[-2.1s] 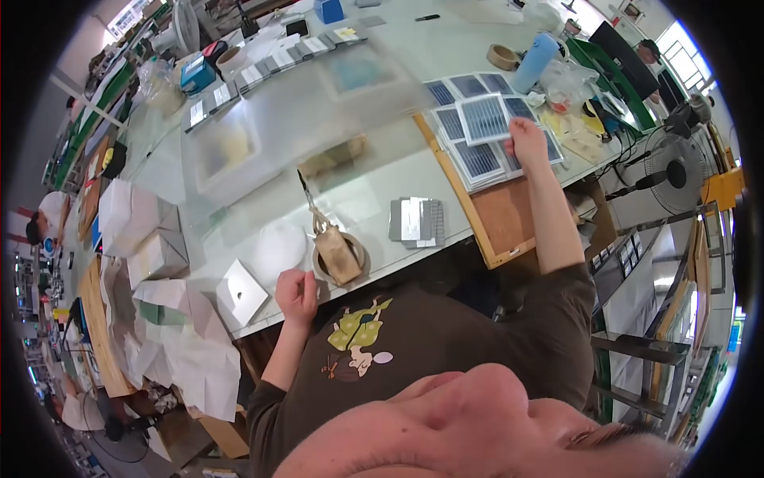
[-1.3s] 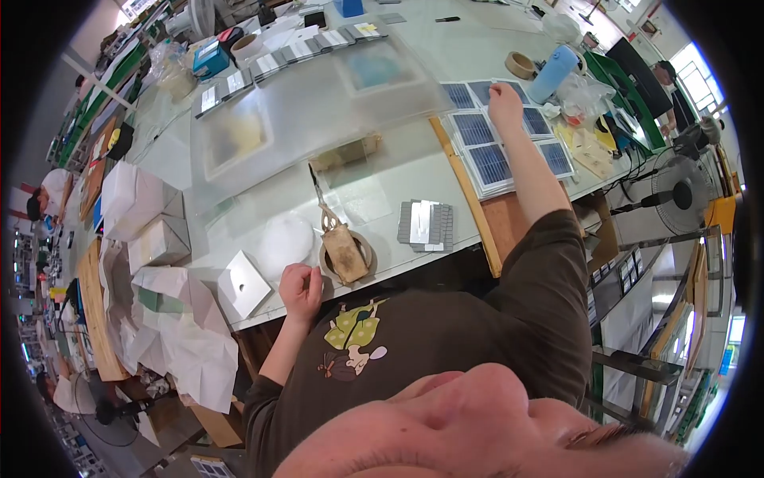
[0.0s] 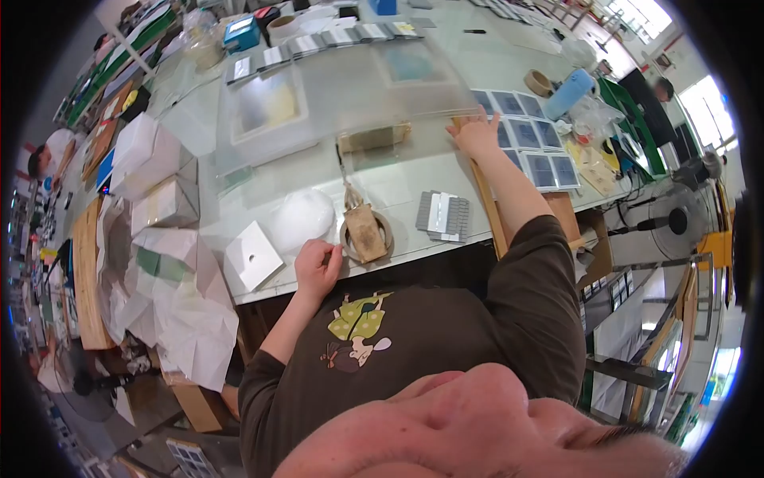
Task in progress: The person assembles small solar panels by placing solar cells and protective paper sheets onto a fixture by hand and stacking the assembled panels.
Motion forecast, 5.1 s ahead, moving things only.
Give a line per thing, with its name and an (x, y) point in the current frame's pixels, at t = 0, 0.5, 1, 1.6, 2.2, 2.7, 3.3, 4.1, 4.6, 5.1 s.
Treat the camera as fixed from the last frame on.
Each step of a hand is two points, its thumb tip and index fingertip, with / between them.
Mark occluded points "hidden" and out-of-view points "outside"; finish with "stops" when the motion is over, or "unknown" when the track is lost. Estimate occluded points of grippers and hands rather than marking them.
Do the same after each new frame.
clear glass pane: hidden hidden hidden hidden (374, 141) (372, 150) (381, 176) (361, 237) (358, 236) (354, 234)
left hand: (339, 246)/(333, 252) (339, 248)/(332, 253) (338, 249)/(332, 254) (336, 252)/(332, 254) (338, 248)/(332, 230) (326, 251)/(321, 241) (328, 250)/(325, 243) (334, 250)/(333, 242) (329, 246)/(331, 238) (295, 235)/(293, 234)
right hand: (453, 126)/(462, 109) (446, 124)/(461, 110) (443, 131)/(454, 121) (380, 155)/(392, 123) (391, 149)/(393, 124) (400, 132)/(400, 121) (411, 148)/(413, 149) (388, 236)/(388, 227) (383, 244)/(383, 231) (407, 224)/(406, 212)

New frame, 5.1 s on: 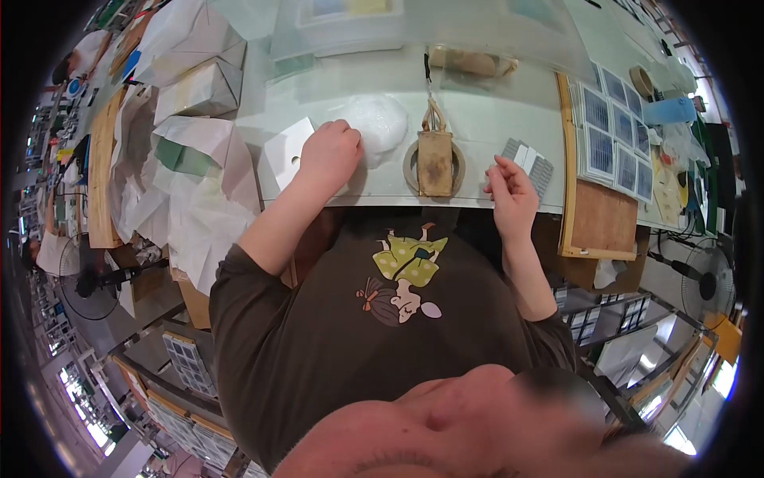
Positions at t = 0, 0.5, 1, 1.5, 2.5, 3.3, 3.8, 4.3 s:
translucent film sheet: (368, 134) (341, 145) (430, 157) (435, 164) (437, 163) (437, 163) hidden hidden
solar cell with gray striped back and blue front: (526, 166) (526, 166) (526, 166) (526, 166) (524, 168) (526, 163) (438, 168) (438, 163)
left hand: (356, 144)/(354, 143) (342, 137)/(344, 134) (400, 145)/(409, 147) (414, 161)/(403, 145) (404, 193)/(408, 180) stops
right hand: (494, 172)/(495, 158) (424, 172)/(427, 152) (440, 169)/(453, 144) (454, 176)/(471, 149) (525, 177)/(541, 150) (538, 156)/(543, 147) (449, 154)/(447, 145) (446, 146)/(445, 138)

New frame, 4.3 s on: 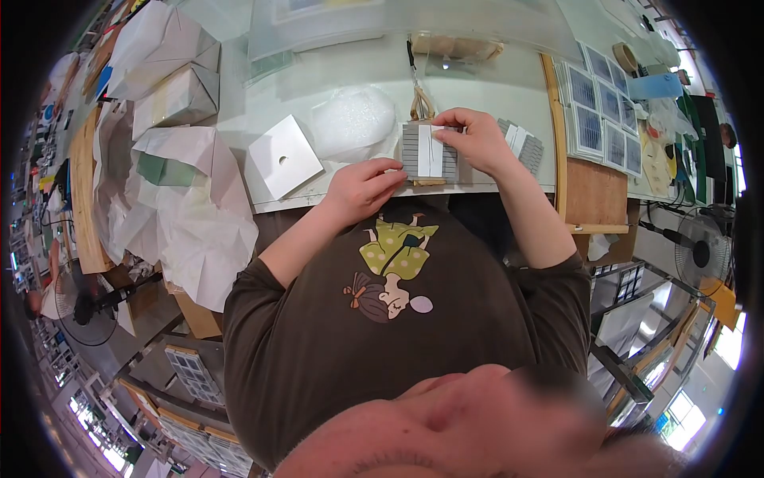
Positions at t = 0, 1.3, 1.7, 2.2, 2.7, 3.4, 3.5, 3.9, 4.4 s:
white square backing sheet with hole: (284, 158) (284, 158) (284, 158) (281, 159) (380, 153) (423, 186) (427, 189) (426, 189) (434, 192)
left hand: (394, 186)/(402, 175) (393, 185)/(405, 177) (380, 193)/(384, 184) (283, 187)/(276, 171) (358, 184)/(356, 177) (400, 213)/(406, 196) (400, 214)/(405, 194) (408, 228)/(408, 203) (398, 204)/(408, 191)
right hand: (438, 135)/(436, 127) (464, 140)/(456, 127) (471, 137)/(463, 124) (480, 138)/(475, 129) (442, 181)/(436, 172) (413, 228)/(424, 205) (409, 237)/(423, 208) (414, 207)/(416, 200) (421, 223)/(425, 208)

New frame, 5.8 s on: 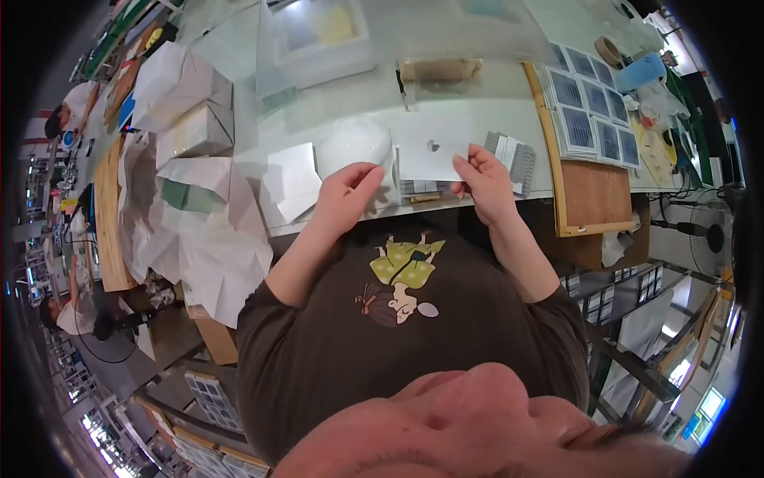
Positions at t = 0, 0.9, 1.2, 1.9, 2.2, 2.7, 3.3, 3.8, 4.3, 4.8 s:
solar cell with gray striped back and blue front: (424, 185) hidden hidden (419, 169) (417, 172) (414, 173) (417, 173) (416, 173) (419, 172) (458, 174)
white square backing sheet with hole: (433, 146) (421, 168) (420, 168) hidden hidden hidden hidden hidden hidden hidden
left hand: (378, 175)/(377, 172) (403, 185)/(391, 192) (402, 184)/(394, 180) (403, 154)/(396, 140) (385, 151)/(372, 141) (396, 197)/(399, 205) (393, 194)/(397, 201) (393, 197)/(395, 204) (396, 197)/(395, 204) (390, 195)/(390, 202)
right hand: (458, 157)/(452, 150) (439, 180)/(448, 160) (443, 187)/(453, 158) (446, 182)/(451, 158) (454, 185)/(459, 167) (450, 180)/(452, 164) (450, 186)/(452, 170) (450, 187)/(452, 172) (452, 183)/(453, 179) (486, 183)/(484, 182)

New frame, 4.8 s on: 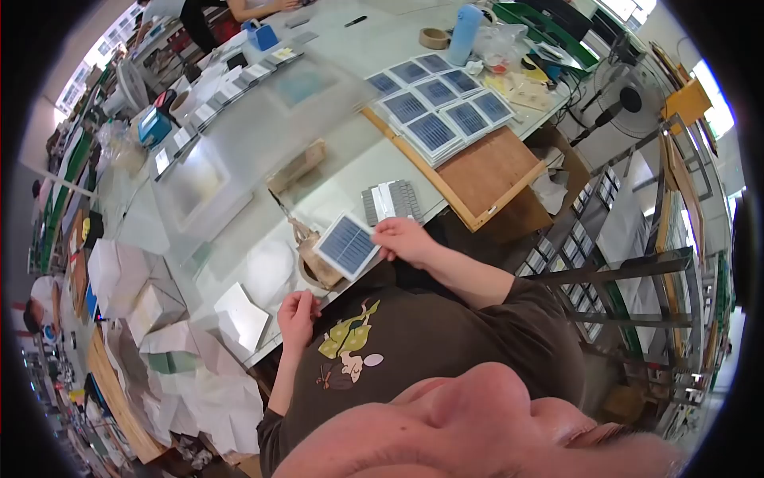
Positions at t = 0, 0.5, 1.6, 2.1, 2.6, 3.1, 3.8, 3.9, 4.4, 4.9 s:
solar cell with gray striped back and blue front: (347, 245) (429, 110) (406, 106) (384, 117) stops
clear glass pane: hidden hidden hidden hidden (291, 174) (298, 154) (322, 263) (322, 263) hidden hidden
translucent film sheet: hidden hidden hidden hidden hidden (262, 272) (250, 284) (245, 285) (258, 290) (271, 284)
left hand: (307, 292)/(311, 298) (302, 295)/(305, 297) (299, 302)/(301, 305) (298, 306)/(300, 307) (294, 310)/(294, 309) (266, 284)/(264, 284) (229, 283)/(235, 280) (220, 286)/(224, 277) (238, 279)/(243, 275) (253, 286)/(263, 276)
right hand: (373, 237)/(372, 237) (451, 108)/(451, 110) (391, 93)/(396, 85) (352, 118)/(356, 110) (309, 175)/(302, 152) (311, 128)/(306, 125) (343, 237)/(345, 236) (342, 253)/(345, 247) (271, 283)/(264, 264) (276, 269)/(273, 259)

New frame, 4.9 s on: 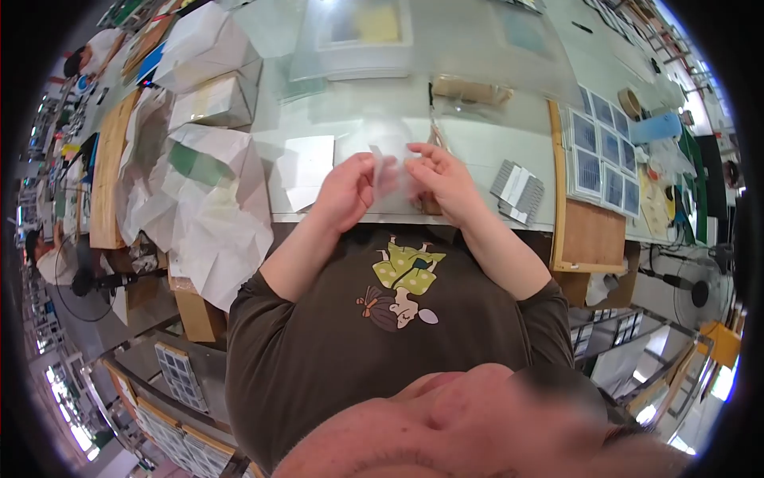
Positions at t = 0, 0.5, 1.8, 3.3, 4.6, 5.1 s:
translucent film sheet: (393, 173) (437, 183) (439, 185) hidden hidden hidden
solar cell with gray striped back and blue front: (517, 188) (517, 188) (516, 186) (440, 183) stops
left hand: (365, 158)/(382, 156) (424, 182)/(416, 169) (417, 215)/(420, 205) (406, 211)/(410, 205) stops
right hand: (410, 164)/(407, 150) (456, 188)/(471, 166) (518, 195)/(532, 172) (449, 170)/(447, 161) (470, 171)/(463, 160) (471, 169)/(466, 158)

